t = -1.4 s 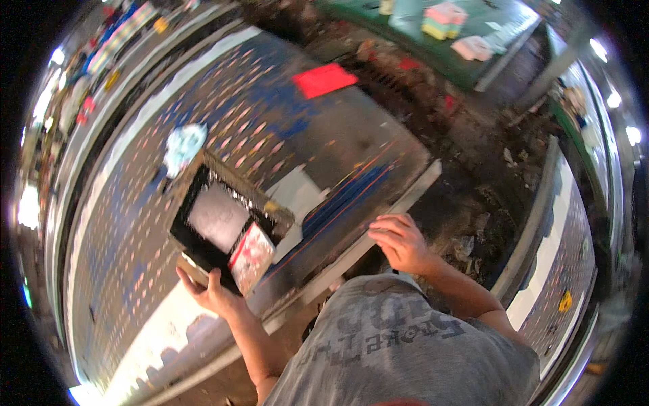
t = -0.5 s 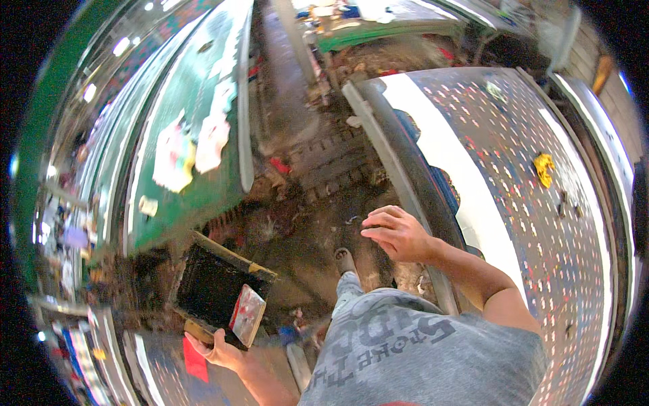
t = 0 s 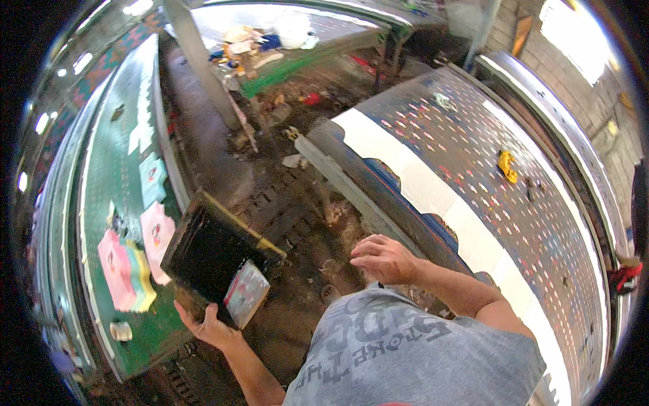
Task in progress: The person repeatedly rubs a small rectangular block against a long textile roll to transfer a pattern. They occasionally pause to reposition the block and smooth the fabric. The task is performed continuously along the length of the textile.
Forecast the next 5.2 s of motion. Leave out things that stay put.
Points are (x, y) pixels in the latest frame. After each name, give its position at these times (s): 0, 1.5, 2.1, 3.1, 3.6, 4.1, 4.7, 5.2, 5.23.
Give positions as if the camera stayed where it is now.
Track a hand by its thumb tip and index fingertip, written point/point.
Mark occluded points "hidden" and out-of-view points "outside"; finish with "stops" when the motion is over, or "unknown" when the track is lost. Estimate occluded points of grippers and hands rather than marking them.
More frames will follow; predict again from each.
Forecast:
wooden printing screen with black ink: (219, 259) (360, 139) (360, 148) (358, 152) (361, 150) (399, 176) (420, 201) stops
rectangular squeegee with red stripe: (245, 293) (340, 160) (339, 152) (366, 139) (339, 153) (381, 186) (402, 210) (423, 196) (426, 191)
left hand: (213, 307)/(177, 296) (336, 134)/(343, 110) (339, 141)/(346, 119) (340, 137)/(345, 123) (336, 138)/(344, 117) (370, 166)/(377, 138) (388, 187)/(396, 158) (393, 183)/(396, 162) (393, 183)/(397, 162)
right hand: (366, 266)/(355, 262) (356, 172)/(375, 168) (340, 170)/(343, 150) (372, 150)/(368, 138) (338, 167)/(341, 153) (386, 206)/(388, 192) (405, 228)/(406, 211) (433, 205)/(428, 196) (436, 201)/(431, 192)

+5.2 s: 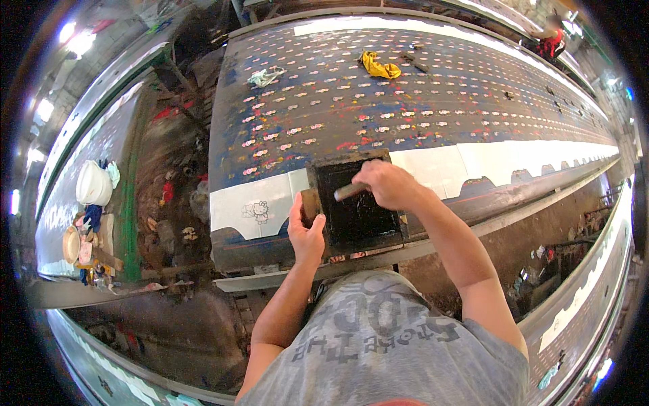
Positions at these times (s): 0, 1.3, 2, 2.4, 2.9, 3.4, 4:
wooden printing screen with black ink: (358, 205) (361, 198) (436, 184) (439, 186) (439, 189) (439, 187) (463, 177)
rectangular squeegee with red stripe: (354, 189) (367, 233) (453, 215) (449, 215) (435, 158) (449, 211) (477, 207)
left hand: (321, 215)/(299, 192) (330, 222)/(302, 191) (412, 206)/(387, 175) (414, 204)/(390, 175) (412, 196)/(390, 177) (413, 198)/(391, 177) (443, 198)/(421, 168)
right hand: (372, 187)/(359, 184) (389, 239)/(382, 229) (466, 223)/(464, 216) (460, 221)/(452, 212) (447, 160)/(435, 154) (463, 219)/(450, 210) (486, 216)/(484, 202)

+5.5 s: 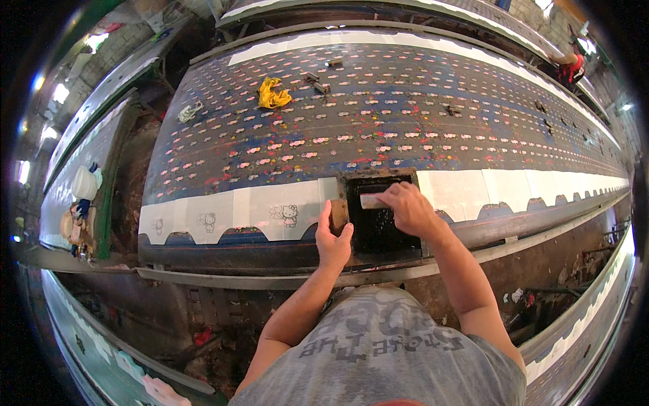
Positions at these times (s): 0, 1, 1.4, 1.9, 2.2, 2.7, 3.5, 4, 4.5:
wooden printing screen with black ink: (381, 215) (443, 212) (457, 208) (456, 208) (459, 209) (461, 208) (491, 200) (509, 200) (509, 201)
rectangular squeegee with red stripe: (378, 200) (451, 245) (468, 238) (467, 229) (458, 179) (464, 230) (505, 227) (524, 225) (520, 212)
left hand: (350, 224)/(329, 200) (416, 228)/(394, 197) (434, 223)/(414, 191) (432, 222)/(412, 192) (433, 212)/(413, 193) (436, 214)/(416, 194) (474, 216)/(460, 186) (495, 214)/(483, 187) (495, 210)/(482, 187)
right hand: (395, 206)/(379, 197) (463, 254)/(458, 240) (479, 251)/(474, 238) (481, 228)/(473, 222) (473, 183)/(463, 175) (479, 235)/(468, 225) (512, 235)/(515, 226) (529, 236)/(530, 224) (528, 213)/(523, 209)

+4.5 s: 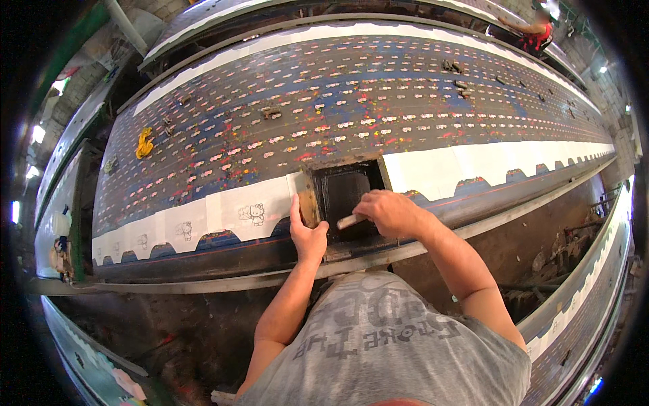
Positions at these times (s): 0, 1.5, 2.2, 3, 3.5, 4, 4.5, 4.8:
wooden printing screen with black ink: (350, 203) (348, 203) (350, 202) (174, 299) (148, 357) (107, 325) (87, 302) (78, 288)
rectangular squeegee with red stripe: (354, 219) (349, 238) (360, 237) (211, 318) (171, 363) (122, 334) (96, 313) (84, 301)
left hand: (322, 219)/(296, 194) (316, 215)/(298, 194) (326, 218)/(295, 192) (186, 332)/(156, 341) (166, 381)/(154, 396) (117, 349)/(107, 359) (90, 321)/(81, 325) (81, 305)/(73, 306)
right hand: (372, 218)/(361, 215) (359, 252)/(352, 239) (397, 234)/(393, 226) (262, 223)/(252, 224) (159, 297)/(151, 302) (113, 225)/(111, 219) (106, 224)/(112, 217) (108, 219)/(115, 214)

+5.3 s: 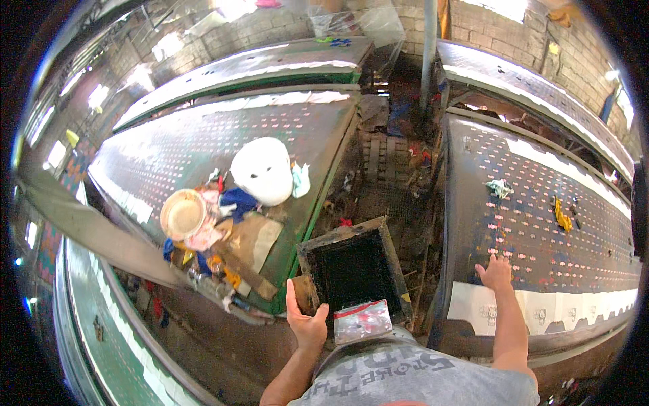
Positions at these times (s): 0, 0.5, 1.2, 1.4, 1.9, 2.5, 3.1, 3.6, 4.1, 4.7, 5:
wooden printing screen with black ink: (353, 276) (367, 172) (404, 94) (412, 83) (427, 68) (463, 75) (519, 100) (554, 118) (581, 135) (603, 151) (613, 162)
rectangular squeegee with red stripe: (362, 321) (370, 208) (399, 111) (407, 96) (418, 76) (450, 78) (505, 97) (543, 116) (574, 133) (599, 152) (610, 163)
left hand: (324, 305)/(289, 278) (340, 192)/(315, 168) (383, 97)/(371, 81) (393, 82)/(383, 69) (410, 65)/(406, 54) (447, 69)/(449, 61) (506, 88)/(512, 84) (544, 109)/(548, 104) (573, 126)/(573, 120) (597, 143)/(597, 136) (608, 156)/(608, 149)
right hand: (477, 267)/(494, 259) (447, 204)/(449, 200) (445, 131)/(444, 134) (450, 118)/(450, 118) (451, 99)/(452, 97) (468, 103)/(468, 104) (513, 124)/(515, 124) (561, 130)/(562, 131) (588, 164)/(588, 165) (614, 170)/(615, 169) (621, 172)/(622, 172)

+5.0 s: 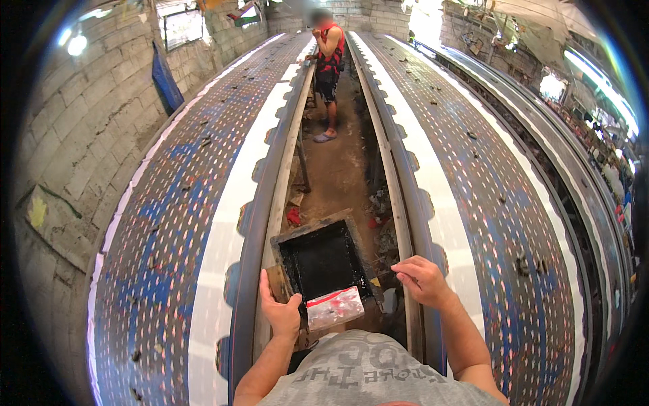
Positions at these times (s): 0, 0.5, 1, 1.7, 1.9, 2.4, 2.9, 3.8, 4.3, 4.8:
wooden printing screen with black ink: (323, 268) (337, 158) (314, 109) (292, 83) (286, 79) (271, 76) (286, 94) stops
rectangular squeegee with red stripe: (335, 309) (342, 183) (320, 124) (306, 91) (300, 84) (285, 80) (298, 95) (294, 90) (277, 91) (278, 90)
left hand: (298, 295)/(265, 268) (316, 172)/(295, 155) (301, 117)/(283, 110) (290, 93)/(273, 90) (286, 86)/(270, 84) (274, 81)/(260, 77) (288, 99)/(274, 100) stops
right hand: (399, 276)/(397, 269) (428, 183)/(425, 181) (362, 109)/(359, 104) (315, 82)/(310, 80) (306, 78)/(301, 76) (288, 76)/(283, 77) (299, 87)/(295, 89) (296, 86)/(293, 88) (280, 88)/(276, 90) (282, 87)/(278, 88)

